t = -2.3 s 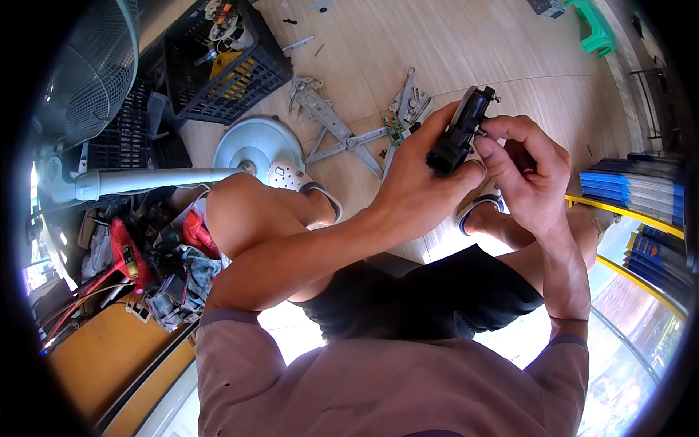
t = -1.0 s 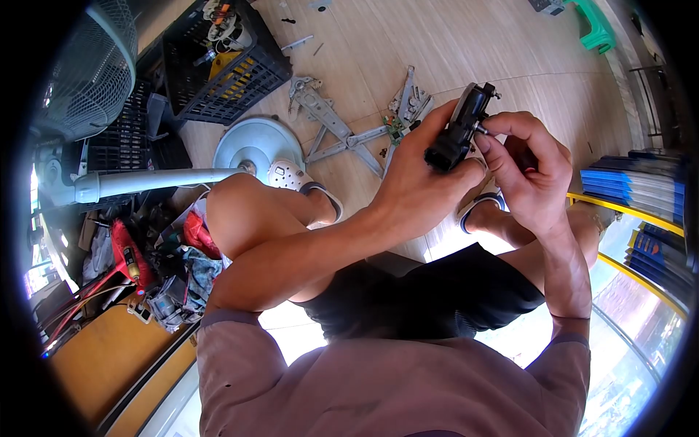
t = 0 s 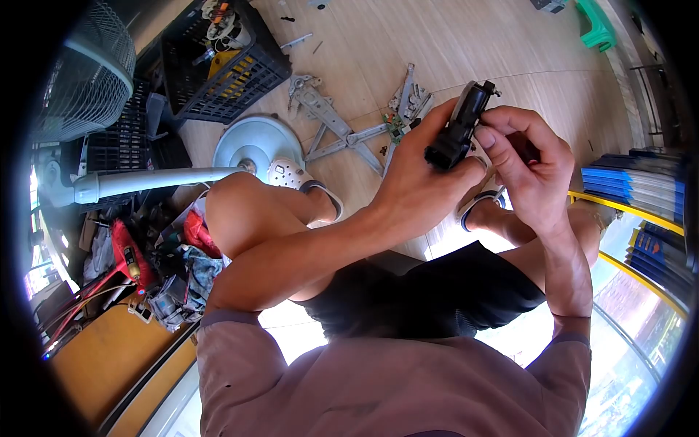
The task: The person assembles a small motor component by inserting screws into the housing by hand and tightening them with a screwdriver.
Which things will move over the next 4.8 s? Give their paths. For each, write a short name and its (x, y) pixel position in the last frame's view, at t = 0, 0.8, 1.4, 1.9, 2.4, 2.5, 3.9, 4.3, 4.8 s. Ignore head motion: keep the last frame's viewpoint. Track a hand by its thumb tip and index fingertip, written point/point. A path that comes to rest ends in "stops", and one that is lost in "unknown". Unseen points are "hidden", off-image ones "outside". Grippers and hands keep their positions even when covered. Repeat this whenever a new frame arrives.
left hand: (475, 165)/(472, 119) (475, 164)/(471, 119) (475, 163)/(471, 128) (478, 164)/(474, 127) (478, 158)/(472, 138) (478, 159)/(472, 139) (479, 162)/(474, 140) (477, 163)/(475, 135) (475, 168)/(471, 116)

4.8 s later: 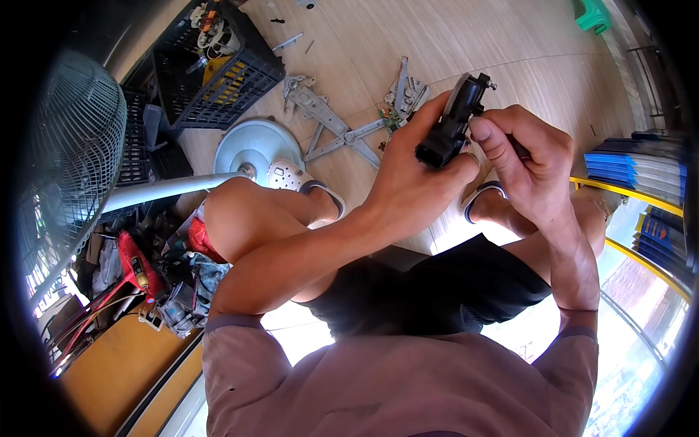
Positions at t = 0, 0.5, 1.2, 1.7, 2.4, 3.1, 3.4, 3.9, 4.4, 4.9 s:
small silver screw: hidden hidden hidden hidden hidden (478, 122) (474, 115) (467, 105) (459, 94) (469, 102)
left hand: (468, 162)/(462, 107) (467, 164)/(464, 110) (470, 164)/(468, 114) (471, 161)/(469, 127) (470, 160)/(468, 122) (472, 160)/(469, 109) (473, 161)/(468, 111) (468, 160)/(467, 114) (466, 151)/(471, 115) (466, 161)/(469, 102)
right hand: (475, 130)/(479, 123) (477, 125)/(481, 117) (479, 120)/(483, 122) (476, 129)/(483, 117) (477, 132)/(481, 118) (480, 134)/(487, 117) (478, 133)/(484, 115) (486, 128)/(489, 117) (486, 141)/(487, 126) (485, 141)/(486, 126)

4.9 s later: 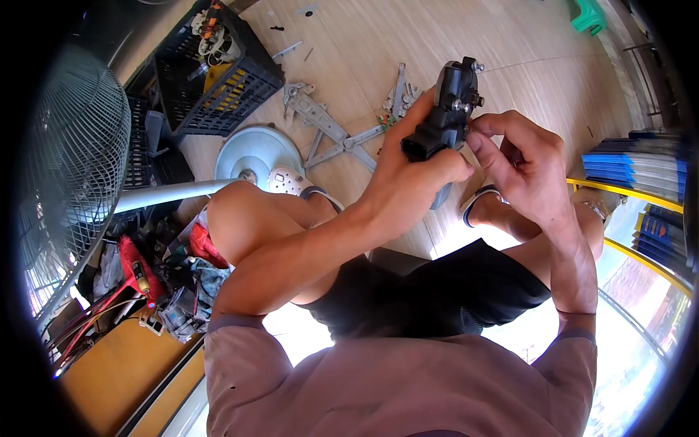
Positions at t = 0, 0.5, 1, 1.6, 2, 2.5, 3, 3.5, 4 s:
red-handled screwdriver: (513, 156) (515, 153) (514, 152) (511, 154) (511, 155) (513, 154) (512, 154) (514, 153) (556, 131)
right hand: (478, 144)/(479, 129) (476, 144)/(477, 125) (477, 141)/(479, 124) (477, 144)/(477, 127) (479, 146)/(475, 127) (481, 144)/(477, 126) (477, 144)/(478, 129) (482, 143)/(478, 126) (518, 107)/(517, 96)

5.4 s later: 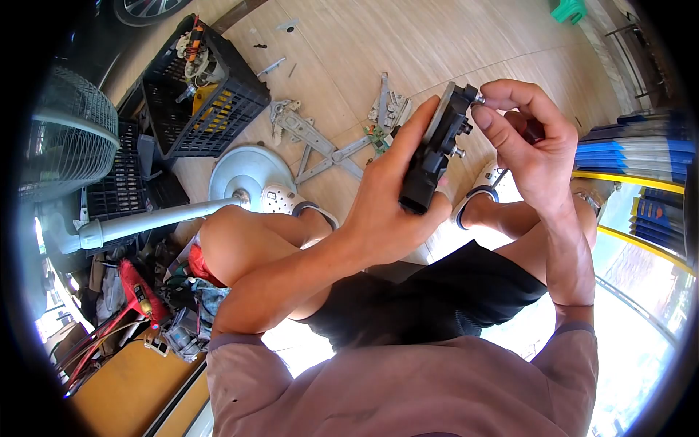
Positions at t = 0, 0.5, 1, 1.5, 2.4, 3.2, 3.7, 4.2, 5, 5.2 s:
black and grey window motor: (437, 145) (437, 144) (438, 145) (438, 144) (436, 144) (435, 141) (421, 135) (397, 133) (373, 121) (368, 123)
red-handled screwdriver: (528, 133) (527, 133) (527, 132) (525, 130) (524, 131) (528, 133) (515, 138) (517, 126) (552, 100) (554, 99)
small silver screw: (458, 153) (458, 152) (458, 152) (457, 152) (455, 152) (454, 149) (431, 125) (393, 106) (354, 89) (348, 92)
left hand: (437, 194)/(430, 101) (440, 191)/(431, 100) (435, 195)/(436, 106) (435, 194)/(435, 107) (438, 195)/(435, 102) (439, 195)/(437, 107) (435, 180)/(436, 115) (405, 150)/(421, 122) (343, 98)/(397, 94) (340, 104)/(389, 99)
right hand: (481, 109)/(485, 94) (479, 116)/(483, 98) (480, 116)/(484, 98) (479, 114)/(479, 102) (481, 113)/(482, 105) (485, 115)/(488, 97) (478, 121)/(477, 106) (525, 109)/(511, 43) (620, 102)/(604, 56) (619, 108)/(609, 59)

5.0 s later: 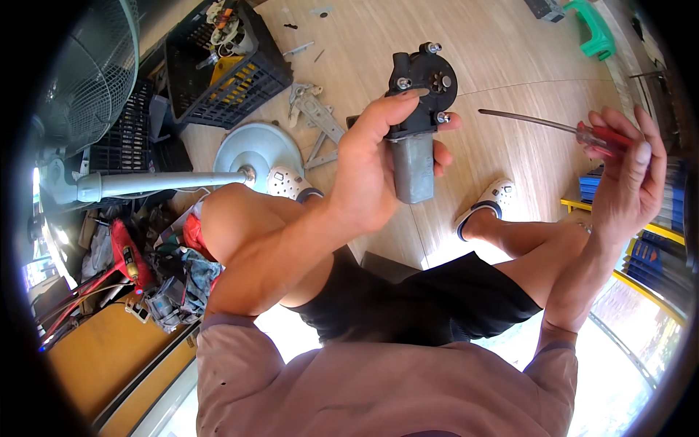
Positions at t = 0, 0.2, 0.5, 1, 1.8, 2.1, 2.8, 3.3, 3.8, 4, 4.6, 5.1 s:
black and grey window motor: (416, 118) (410, 119) (398, 113) (403, 115) (403, 118) (401, 118) stops
red-handled screwdriver: (581, 133) (584, 133) (584, 135) (572, 137) (569, 138) (561, 142) (560, 139) (558, 137) (556, 137) (556, 138) (552, 138) (547, 135)
small silver screw: (403, 83) (396, 85) (382, 79) (389, 82) (394, 86) (395, 87) (402, 89) (404, 92) (408, 95) (406, 95) stops
left hand: (393, 90)/(442, 98) (389, 95)/(432, 101) (394, 97)/(420, 97) (392, 98)/(425, 100) (394, 100)/(428, 102) (390, 96)/(423, 98) (410, 98)/(421, 105) (411, 98)/(423, 108) (416, 100)/(423, 107) (417, 97)/(423, 108) (415, 97)/(422, 110) (410, 103)/(417, 107)
right hand: (640, 148)/(634, 104) (639, 153)/(638, 108) (634, 171)/(648, 123) (624, 172)/(638, 124) (616, 171)/(631, 120) (610, 167)/(638, 105) (601, 154)/(618, 111) (599, 150)/(616, 104) (601, 148)/(616, 99) (594, 148)/(610, 103) (585, 143)/(600, 98) (581, 143)/(596, 92)

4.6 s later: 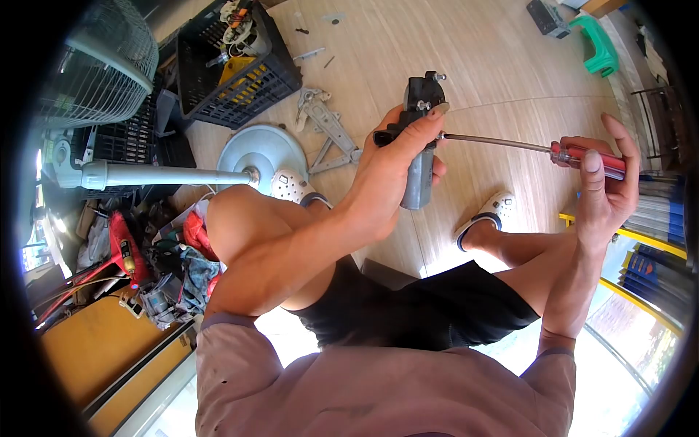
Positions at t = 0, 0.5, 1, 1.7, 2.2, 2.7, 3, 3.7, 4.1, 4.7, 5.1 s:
right hand: (586, 157)/(601, 115) (582, 156)/(597, 110) (574, 161)/(597, 110) (570, 159)/(597, 106) (576, 150)/(599, 103) (575, 149)/(594, 102) (578, 155)/(599, 104) (576, 154)/(590, 107) (583, 154)/(594, 107) (579, 160)/(589, 108) (579, 153)/(591, 104)

